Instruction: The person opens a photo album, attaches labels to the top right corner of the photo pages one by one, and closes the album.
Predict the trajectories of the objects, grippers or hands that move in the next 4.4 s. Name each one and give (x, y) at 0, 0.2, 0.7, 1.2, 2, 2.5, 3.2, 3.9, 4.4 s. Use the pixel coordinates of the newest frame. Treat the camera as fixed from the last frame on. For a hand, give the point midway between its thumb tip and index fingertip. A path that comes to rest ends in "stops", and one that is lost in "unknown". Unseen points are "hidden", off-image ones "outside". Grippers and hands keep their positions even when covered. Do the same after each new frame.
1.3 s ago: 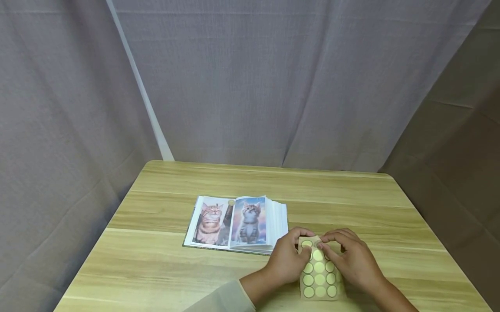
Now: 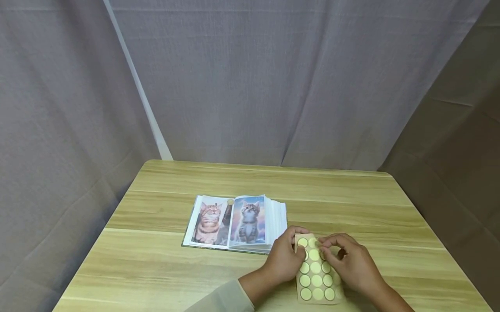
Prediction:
round yellow label sticker: (318, 244) (319, 242) (318, 243) (317, 245) (317, 244) (314, 246) (312, 245) (305, 236) (299, 229)
left hand: (314, 240) (312, 241) (309, 236) (309, 244) (285, 241) (267, 250) (269, 255) unknown
right hand: (329, 248) (330, 247) (327, 248) (326, 252) (327, 250) (325, 249) (323, 245) (316, 233) (311, 227)

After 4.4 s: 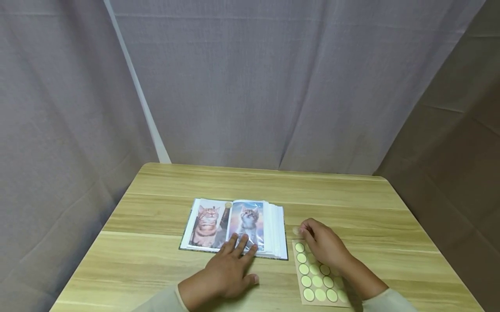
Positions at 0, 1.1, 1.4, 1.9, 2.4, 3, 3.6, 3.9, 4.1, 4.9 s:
round yellow label sticker: (296, 231) (291, 225) (288, 223) (285, 221) (283, 218) (281, 216) (278, 213) (276, 212) (275, 211) (272, 209)
right hand: (309, 230) (301, 224) (299, 221) (298, 220) (296, 218) (293, 215) (289, 212) (288, 211) (287, 210) (284, 208)

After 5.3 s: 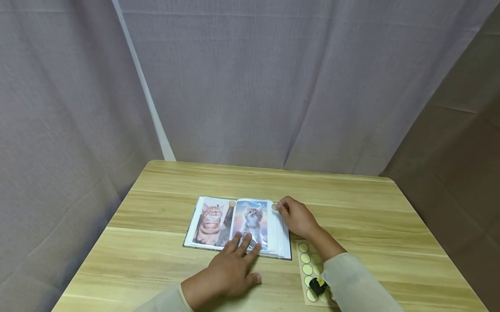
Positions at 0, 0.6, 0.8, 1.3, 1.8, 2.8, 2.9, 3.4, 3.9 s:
round yellow label sticker: (275, 207) (273, 207) (272, 206) (270, 204) (267, 204) (263, 203) stops
right hand: (286, 206) (285, 205) (284, 204) (282, 202) (280, 201) (276, 201) stops

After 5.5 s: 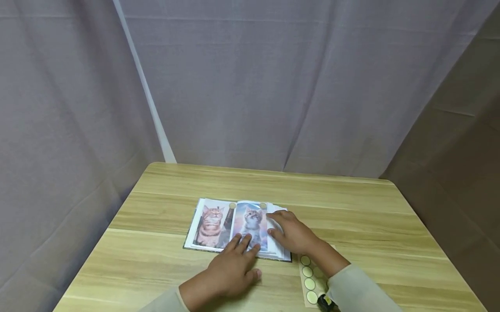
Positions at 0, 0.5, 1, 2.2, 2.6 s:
left hand: (269, 257) (261, 248) (228, 234) (200, 248) (208, 254)
right hand: (276, 221) (289, 233) (295, 240) stops

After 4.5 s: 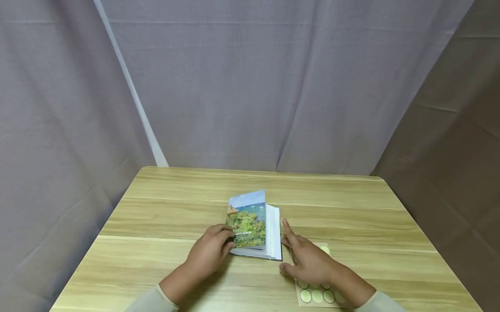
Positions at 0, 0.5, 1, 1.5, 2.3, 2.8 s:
sheet of round yellow labels: (315, 289) (315, 289) (315, 289) (315, 289) (312, 273) (310, 253)
left hand: (244, 235) (251, 239) (257, 243) (262, 246) (251, 241) (248, 239)
right hand: (290, 239) (287, 235) (278, 234) (269, 247) (303, 258) (307, 248)

